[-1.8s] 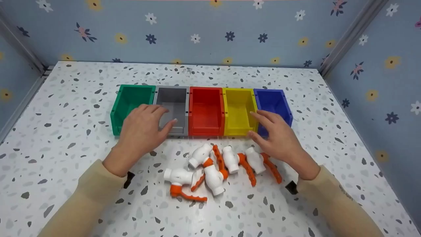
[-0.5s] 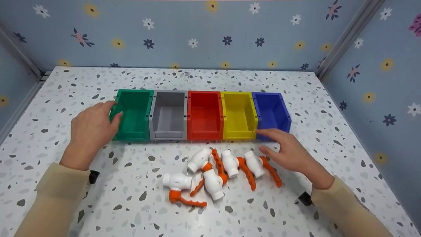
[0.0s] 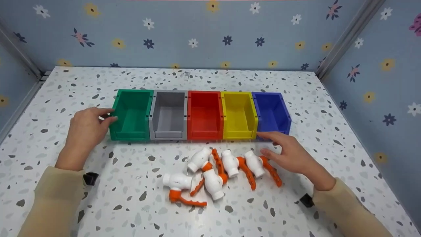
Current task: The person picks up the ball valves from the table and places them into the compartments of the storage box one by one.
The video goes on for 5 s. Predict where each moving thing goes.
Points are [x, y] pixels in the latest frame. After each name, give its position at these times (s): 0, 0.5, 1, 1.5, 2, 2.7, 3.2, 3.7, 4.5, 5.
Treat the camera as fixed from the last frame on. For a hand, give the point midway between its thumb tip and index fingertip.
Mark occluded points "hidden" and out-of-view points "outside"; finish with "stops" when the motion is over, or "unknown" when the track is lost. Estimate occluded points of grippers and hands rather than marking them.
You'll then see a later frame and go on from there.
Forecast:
white ball valve with orange handle: [257, 164] [257, 164] [257, 164] [257, 164] [257, 164] [257, 164] [256, 164] [255, 162] [257, 149] [263, 136]
right hand: [254, 139] [254, 144] [249, 151] [248, 160] [249, 161] [249, 164] [248, 163] [247, 162] [249, 149] [256, 135]

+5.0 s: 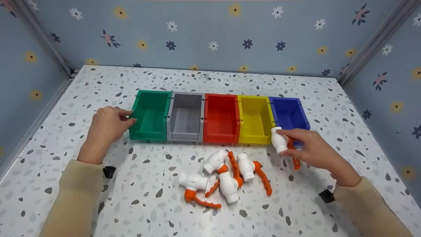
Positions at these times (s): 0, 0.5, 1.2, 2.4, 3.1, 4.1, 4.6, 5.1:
white ball valve with orange handle: [282, 141] [287, 134] [290, 124] [288, 113] [284, 114] [282, 118] stops
right hand: [273, 140] [280, 134] [281, 123] [278, 111] [273, 113] [273, 112] [273, 113] [277, 113]

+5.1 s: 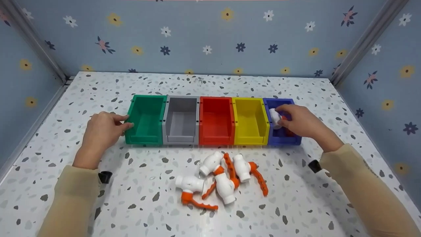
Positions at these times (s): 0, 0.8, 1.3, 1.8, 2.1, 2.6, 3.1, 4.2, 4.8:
right hand: [271, 114] [267, 124] [259, 134] [249, 148] [242, 156] [236, 166] [235, 168] [234, 167] [237, 161]

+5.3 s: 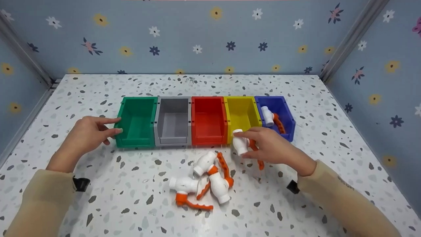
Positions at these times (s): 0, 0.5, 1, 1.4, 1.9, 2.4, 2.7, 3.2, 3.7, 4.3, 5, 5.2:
white ball valve with orange handle: [242, 143] [240, 130] [240, 120] [239, 118] stops
right hand: [233, 144] [231, 131] [230, 119] [229, 118] [227, 114] [225, 113] [227, 115] stops

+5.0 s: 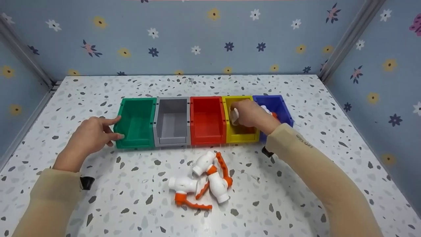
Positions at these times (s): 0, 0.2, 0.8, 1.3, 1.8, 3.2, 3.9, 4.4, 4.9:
white ball valve with orange handle: [220, 186] [220, 186] [220, 186] [220, 186] [220, 186] [219, 189] [220, 188] [220, 180] [219, 166]
right hand: [228, 114] [227, 114] [231, 114] [231, 131] [221, 161] [210, 189] [211, 185] [212, 180] [210, 168]

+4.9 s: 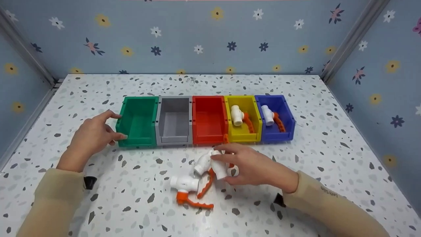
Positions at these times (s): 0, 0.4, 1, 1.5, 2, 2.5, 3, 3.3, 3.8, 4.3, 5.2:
white ball valve with orange handle: [220, 165] [216, 155] [210, 138] [208, 125] [206, 121] [206, 121] [206, 123] [206, 124] [208, 125] stops
right hand: [212, 167] [208, 156] [202, 140] [198, 126] [196, 120] [196, 121] [198, 124] [198, 124] [199, 124] [201, 122] [209, 111]

